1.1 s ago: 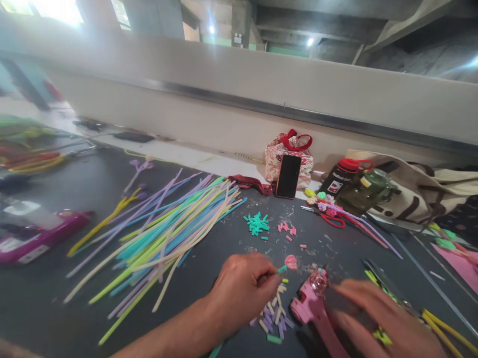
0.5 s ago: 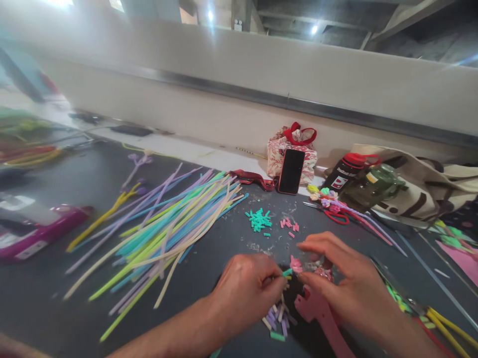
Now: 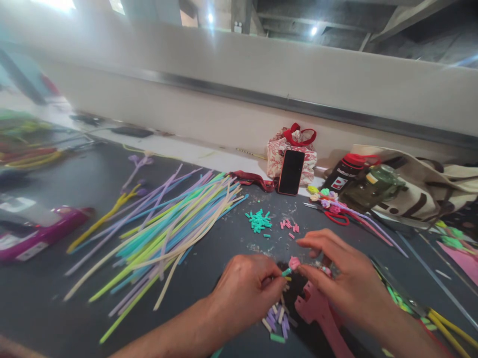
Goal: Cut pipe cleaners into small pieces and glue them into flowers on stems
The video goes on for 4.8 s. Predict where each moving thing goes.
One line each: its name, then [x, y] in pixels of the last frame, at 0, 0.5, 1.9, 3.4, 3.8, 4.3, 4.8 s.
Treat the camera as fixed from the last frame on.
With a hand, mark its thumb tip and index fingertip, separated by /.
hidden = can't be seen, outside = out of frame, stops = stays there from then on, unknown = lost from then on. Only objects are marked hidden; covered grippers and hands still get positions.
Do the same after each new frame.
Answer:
green pipe cleaner stem with pink flower: [287, 271] [276, 251] [269, 239] [265, 236] [270, 241] [268, 242] [273, 251]
small pink pipe cleaner piece: hidden hidden [298, 228] [273, 248] [276, 252] [284, 250] [281, 249]
left hand: [278, 281]/[281, 294] [280, 260]/[273, 275] [275, 246]/[271, 258] [273, 243]/[263, 256] [278, 249]/[270, 261] [275, 250]/[266, 261] [279, 261]/[269, 270]
right hand: [304, 263]/[298, 247] [334, 237]/[333, 240] [301, 228]/[298, 229] [277, 247]/[279, 253] [280, 253]/[281, 257] [287, 250]/[290, 256] [289, 248]/[289, 257]

